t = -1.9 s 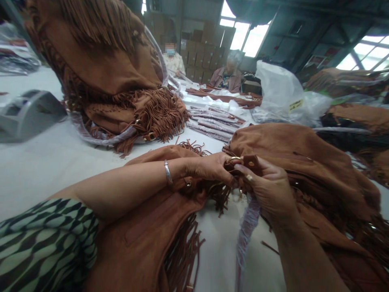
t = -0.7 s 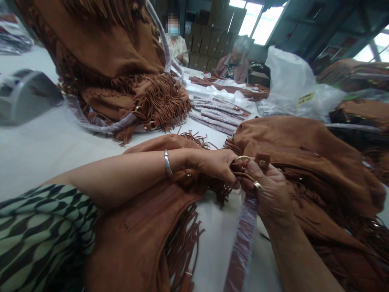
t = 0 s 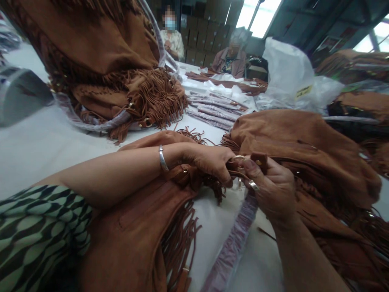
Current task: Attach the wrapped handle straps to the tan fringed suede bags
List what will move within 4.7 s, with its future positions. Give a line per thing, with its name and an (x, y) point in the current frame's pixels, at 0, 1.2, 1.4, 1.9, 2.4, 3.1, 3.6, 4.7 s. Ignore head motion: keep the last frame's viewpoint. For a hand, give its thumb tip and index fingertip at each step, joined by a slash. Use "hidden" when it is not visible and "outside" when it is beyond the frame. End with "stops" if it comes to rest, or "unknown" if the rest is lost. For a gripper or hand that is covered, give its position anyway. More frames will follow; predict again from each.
plastic-wrapped handle strap: (238, 231) (251, 227) (266, 240) (258, 226) (250, 214) (241, 193) (241, 192) (245, 208)
left hand: (229, 186)/(231, 181) (239, 158)/(238, 169) (240, 166)/(234, 173) (246, 164)/(233, 170) (247, 161)/(233, 168) (244, 161)/(232, 168) (241, 161)/(230, 166) (234, 170)/(231, 165)
right hand: (243, 159)/(241, 161) (261, 155)/(252, 153) (258, 163)/(258, 163) (258, 171)/(251, 166) (254, 169)/(251, 162) (253, 170)/(247, 163) (252, 166)/(248, 159) (246, 174)/(248, 177)

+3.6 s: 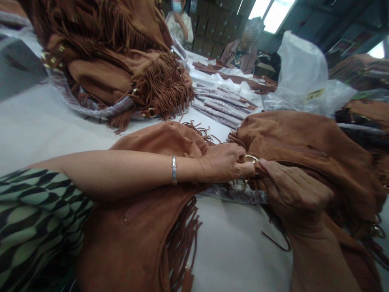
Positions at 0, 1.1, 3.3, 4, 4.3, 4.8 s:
tan fringed suede bag: (146, 209) (147, 206) (149, 204) (165, 187) (168, 185) (172, 201)
plastic-wrapped handle strap: (249, 195) (250, 211) hidden (264, 188) (273, 169) (279, 181)
left hand: (251, 163)/(238, 167) (241, 171)/(238, 166) (243, 164)/(242, 159) (240, 140)/(235, 139) (237, 141)/(241, 132) (273, 159)/(260, 168)
right hand: (263, 169)/(261, 162) (254, 177)/(255, 179) unknown

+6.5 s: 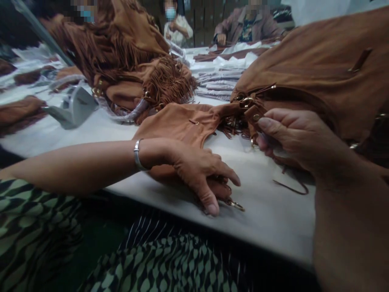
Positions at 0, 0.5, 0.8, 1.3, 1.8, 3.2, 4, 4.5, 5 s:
plastic-wrapped handle strap: (278, 146) (282, 136) (270, 131) (260, 133) (262, 117) (258, 125) (283, 115) (290, 120) (288, 122)
left hand: (213, 210)/(239, 190) (228, 135)/(235, 132) (222, 137)/(234, 133) (217, 132)/(227, 129) (226, 153)/(229, 149) (224, 132)/(228, 138) (227, 124)/(226, 137) (228, 130)/(231, 140) (227, 128)/(225, 144)
right hand: (258, 120)/(261, 134) (261, 115)/(263, 129) (253, 116)/(255, 133) (243, 117)/(242, 128) (229, 137)/(228, 141) (225, 131)/(231, 135) (243, 135)/(243, 138) (245, 139)/(248, 141) unknown

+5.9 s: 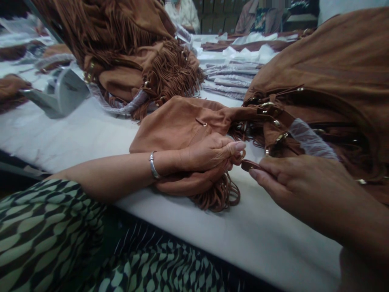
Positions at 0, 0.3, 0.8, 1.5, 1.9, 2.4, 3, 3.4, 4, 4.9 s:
plastic-wrapped handle strap: (316, 146) (315, 147) (307, 145) (303, 145) (305, 146) (303, 147) (301, 147) (300, 146) (300, 145) (298, 142)
left hand: (251, 143)/(237, 163) (246, 143)/(236, 163) (244, 145)/(236, 164) (244, 143)/(236, 161) (244, 145)/(233, 162) (243, 147)/(231, 163) (243, 146)/(229, 162) (241, 142)/(226, 160) (250, 149)/(236, 166) (237, 161)/(233, 174)
right hand: (255, 168)/(261, 178) (255, 170)/(259, 180) (259, 166)/(262, 182) (254, 161)/(255, 168) (255, 169)/(259, 184) (252, 168)/(259, 183) (249, 168)/(256, 181) (248, 162)/(252, 168) unknown

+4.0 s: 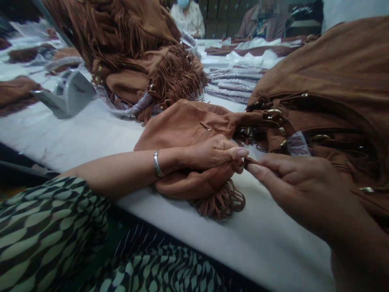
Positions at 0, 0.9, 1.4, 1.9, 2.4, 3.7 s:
plastic-wrapped handle strap: (305, 151) (304, 148) (309, 156) (302, 150) (302, 159) (300, 174)
left hand: (254, 154)/(240, 170) (241, 165)/(237, 178) (243, 177)/(235, 189) (240, 181)/(232, 189) (245, 190)/(234, 192) (240, 181)/(223, 176)

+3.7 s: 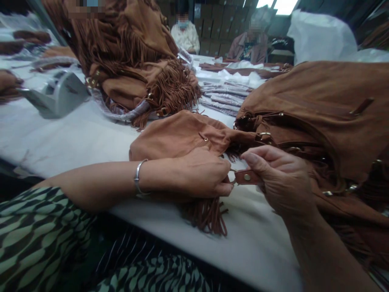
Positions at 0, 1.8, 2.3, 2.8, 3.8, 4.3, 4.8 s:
tan fringed suede bag: (182, 154) (178, 158) (178, 137) outside (116, 39) stops
plastic-wrapped handle strap: (274, 178) (305, 209) (255, 53) outside (173, 14) stops
tan fringed suede bag: (319, 105) (319, 105) (319, 105) (319, 105) (368, 110) hidden (203, 173)
left hand: (229, 186)/(214, 181) (192, 232)/(216, 201) (204, 159)/(205, 150) (194, 18)/outside outside/(365, 17) unknown
right hand: (242, 155)/(244, 159) (350, 156)/(332, 143) unknown

